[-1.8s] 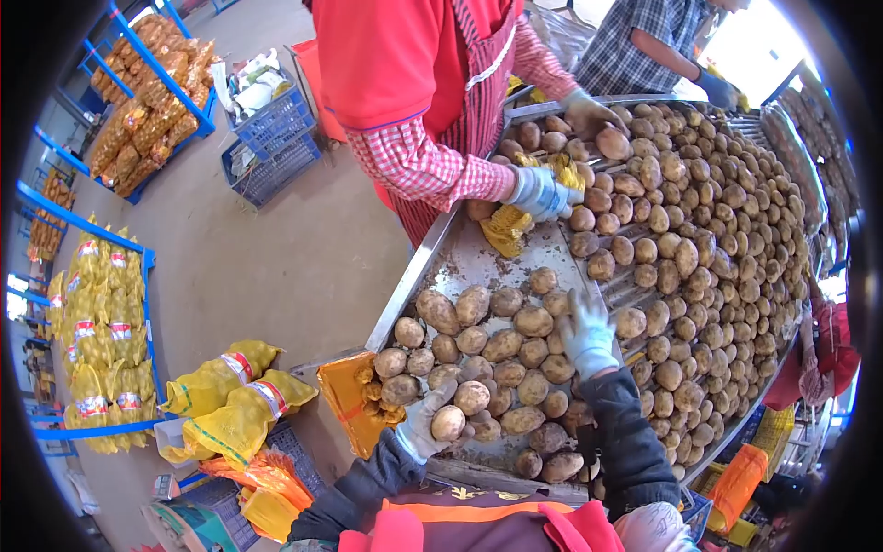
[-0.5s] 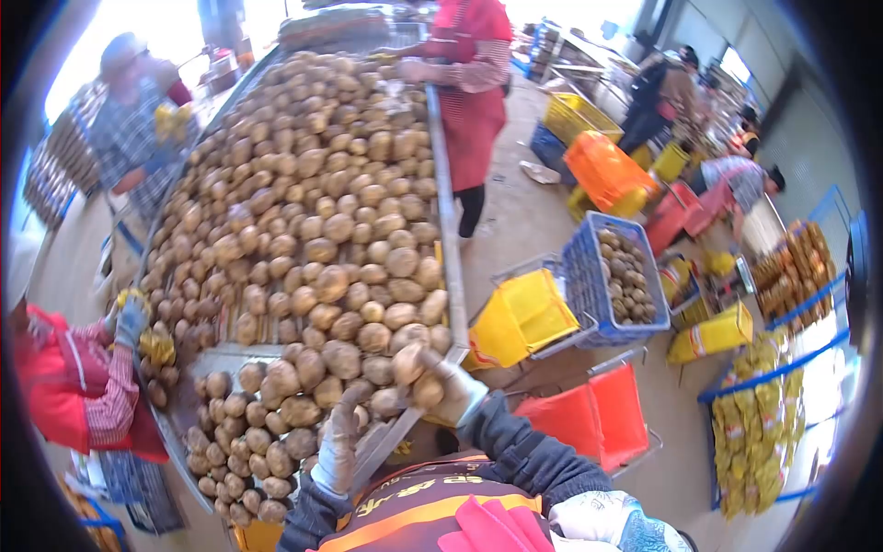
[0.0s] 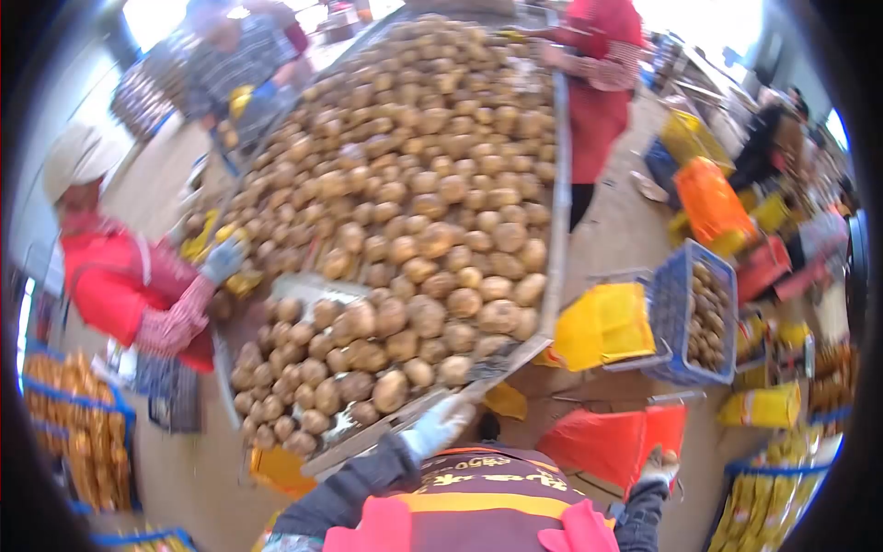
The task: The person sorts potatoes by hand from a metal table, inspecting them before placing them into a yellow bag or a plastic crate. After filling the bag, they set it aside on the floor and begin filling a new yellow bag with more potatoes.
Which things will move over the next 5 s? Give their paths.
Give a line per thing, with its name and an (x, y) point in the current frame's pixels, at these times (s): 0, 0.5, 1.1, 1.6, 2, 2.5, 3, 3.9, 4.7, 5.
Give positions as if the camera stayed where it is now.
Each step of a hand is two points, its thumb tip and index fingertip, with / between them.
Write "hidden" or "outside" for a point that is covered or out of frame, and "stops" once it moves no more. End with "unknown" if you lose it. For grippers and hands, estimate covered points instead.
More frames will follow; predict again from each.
round pinkish-tan potato: hidden (352, 318) (316, 313) (288, 344) (327, 395) (308, 374) (331, 370) (608, 296) hidden hidden
oblong orange-brown potato: hidden hidden hidden hidden hidden hidden hidden (365, 362) (340, 390) (330, 388)
left hand: (470, 412)/(476, 396) (356, 421)/(346, 392) (294, 404)/(279, 375) (284, 392)/(290, 375) (292, 377)/(337, 367) (281, 367)/(325, 355) (299, 369)/(346, 376) (360, 378)/(358, 349) (306, 382)/(330, 369) (304, 377)/(333, 367)
right hand: (675, 449)/(668, 450) (381, 388)/(364, 347) (328, 343)/(325, 315) (289, 351)/(289, 334) (314, 337)/(334, 352) (303, 377)/(302, 355) (333, 325)/(330, 354) (547, 318)/(552, 306) (335, 367)/(347, 371) (330, 368)/(325, 354)

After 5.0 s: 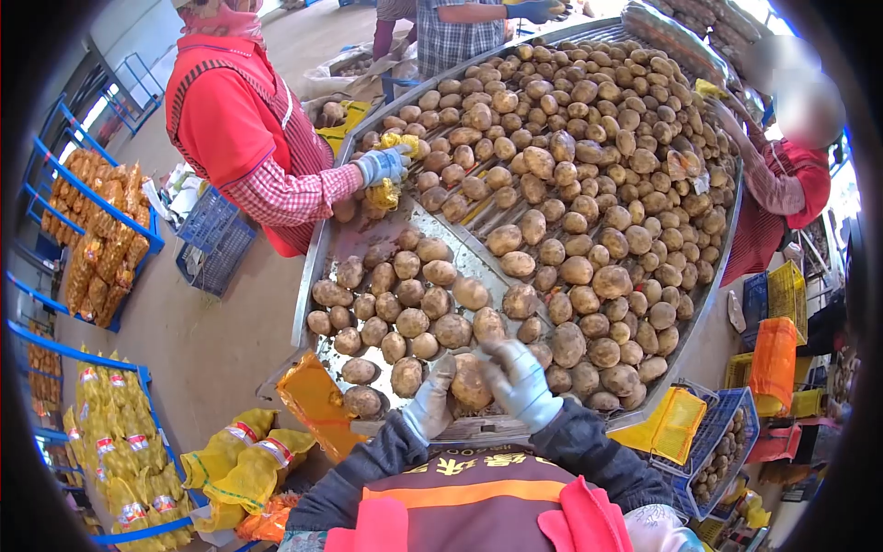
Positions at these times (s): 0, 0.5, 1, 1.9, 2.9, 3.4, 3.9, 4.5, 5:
oblong orange-brown potato: (470, 382) (477, 395) (492, 370) (572, 399) hidden hidden hidden hidden hidden
smooth pale potato: hidden hidden hidden hidden hidden hidden hidden (373, 381) (423, 428)
brown oval potato: hidden hidden hidden hidden hidden hidden hidden (394, 361) (424, 390)
left hand: (447, 357)/(477, 357) (456, 361)/(478, 360) (476, 370)/(471, 351) (569, 421)/(575, 394) (324, 369)/(310, 354) (386, 365)/(378, 339) (337, 331)/(334, 315) (322, 364)/(354, 361) (398, 368)/(446, 396)
right hand: (486, 364)/(486, 346) (480, 366)/(478, 354) (513, 344)/(486, 349) (602, 372)/(584, 364) (412, 400)/(401, 373) (454, 293)/(457, 258) (443, 370)/(427, 337) (390, 375)/(383, 339) (421, 388)/(412, 347)

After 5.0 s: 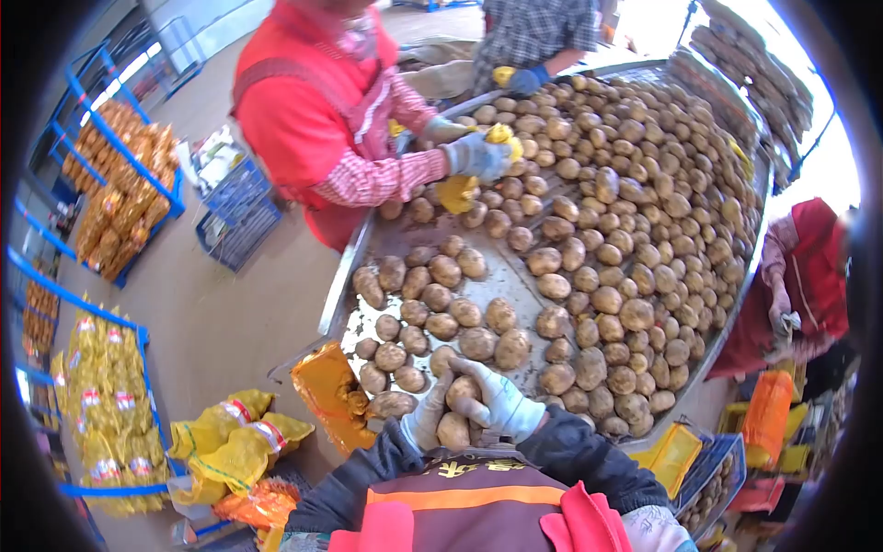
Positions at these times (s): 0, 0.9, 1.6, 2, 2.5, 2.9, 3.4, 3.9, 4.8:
smooth pale potato: (454, 431) (536, 415) (568, 429) (548, 409) hidden hidden hidden hidden hidden
brown oval potato: (464, 393) (576, 399) outside hidden hidden hidden hidden hidden hidden
large muddy oval potato: hidden hidden hidden (541, 363) (501, 334) (506, 367) (510, 378) (501, 378) (505, 406)
left hand: (439, 369)/(481, 402) (558, 394)/(564, 382) (576, 442)/(585, 431) (504, 411)/(512, 380) (435, 400)/(426, 371) (481, 339)/(511, 335) (503, 339)/(540, 346) (480, 346)/(512, 357) (506, 375)/(531, 387)
right hand: (461, 391)/(458, 351) (595, 379)/(570, 374) outside (672, 432)/(685, 424) (496, 350)/(499, 316) (542, 329)/(505, 334) (526, 367)/(527, 340) (511, 393)/(513, 348) (505, 360)/(497, 355)

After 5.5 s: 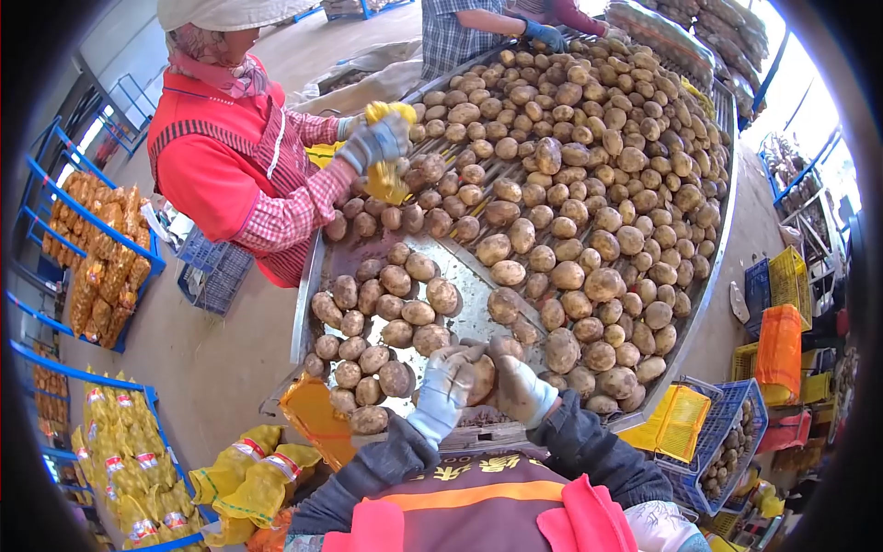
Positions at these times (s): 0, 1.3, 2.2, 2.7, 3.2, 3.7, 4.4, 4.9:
large muddy oval potato: (477, 378) (467, 382) (501, 370) (669, 410) hidden hidden hidden hidden
mottled tan potato: (443, 295) (443, 295) (443, 295) (443, 295) (443, 295) (393, 256) hidden hidden
left hand: (474, 373)/(472, 352) (447, 361)/(472, 357) (434, 350)/(454, 333) (508, 430)/(515, 415) (385, 409)/(347, 384) (365, 415)/(322, 396) (432, 436)/(431, 395) (427, 433)/(428, 395)
right hand: (488, 340)/(460, 349) (490, 339)/(472, 339) (539, 338)/(494, 349) (692, 403)/(675, 393) (461, 409)/(451, 369) (336, 299)/(333, 262) (455, 395)/(435, 358) (352, 292)/(354, 256)

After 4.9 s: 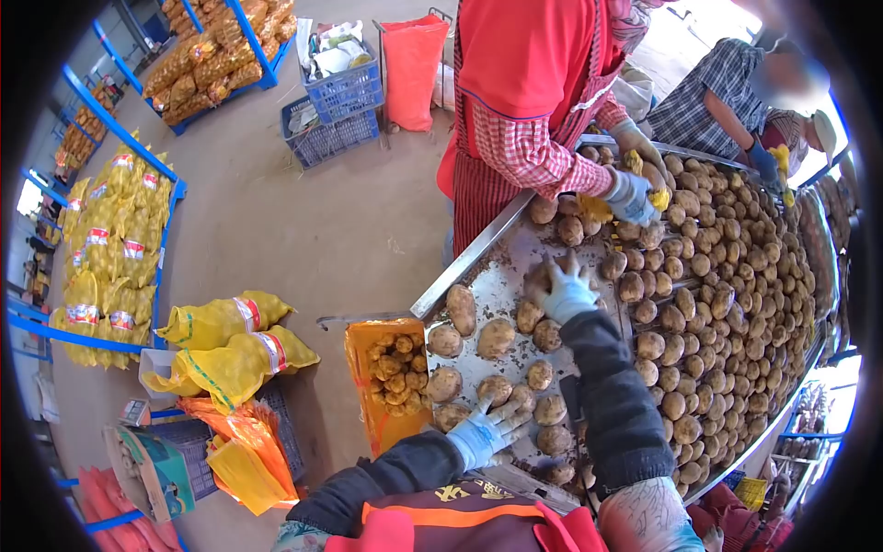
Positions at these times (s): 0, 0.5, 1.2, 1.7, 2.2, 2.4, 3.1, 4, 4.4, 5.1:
reddish oval potato: hidden hidden (538, 334) (555, 399) (568, 431) (561, 431) hidden hidden hidden hidden
left hand: (500, 463)/(525, 431) (510, 409)/(515, 372) (548, 336)/(536, 323) (546, 375)/(568, 394) (565, 405)/(573, 436) (559, 405)/(569, 434) (552, 423)/(549, 398) (494, 380)/(485, 333) (510, 472)/(540, 439) (433, 362)/(429, 321)
right hand: (532, 293)/(552, 257) (531, 471)/(538, 440) (546, 458)/(555, 429) (565, 425)/(594, 385) (607, 407)/(592, 408) (579, 436)/(590, 410) (574, 425)/(603, 392) (509, 369)/(509, 330) (570, 421)/(592, 378) (571, 340)/(599, 314)

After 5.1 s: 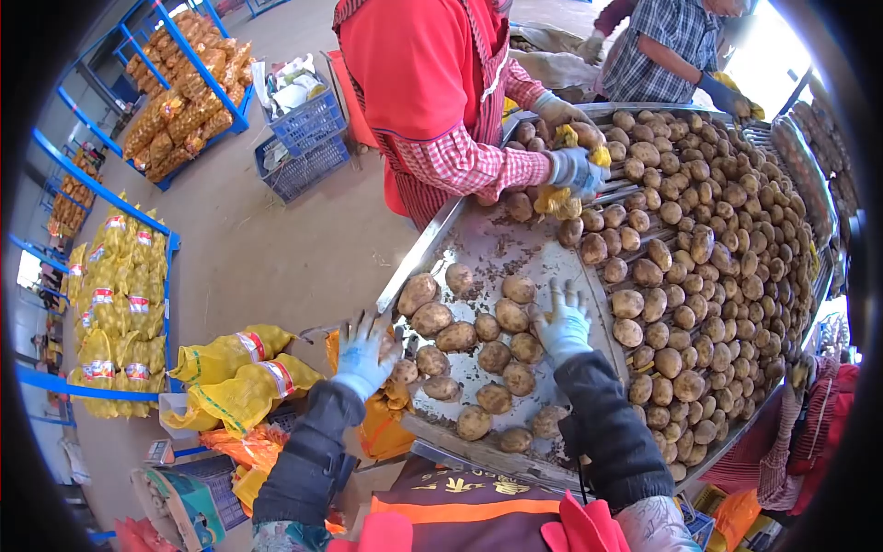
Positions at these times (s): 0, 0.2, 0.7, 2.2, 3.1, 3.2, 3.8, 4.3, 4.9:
large dark muddy potato: hidden hidden hidden (552, 400) (572, 429) (578, 435) (563, 431) (537, 407) (541, 385)
left hand: (399, 353)/(388, 314) (432, 296)/(415, 259) (473, 405)/(490, 377) (485, 423)/(504, 389) (563, 402)/(571, 395) (574, 416)/(584, 408) (569, 438)/(567, 403) (526, 410)/(541, 385) (539, 392)/(545, 371)
right hand: (534, 311)/(560, 280) (490, 359)/(501, 312) (515, 340)/(530, 291) (550, 375)/(566, 337) (570, 444)/(590, 414) (589, 435)/(596, 416) (629, 427)/(663, 401) (577, 463)/(611, 428) (632, 410)/(654, 387)

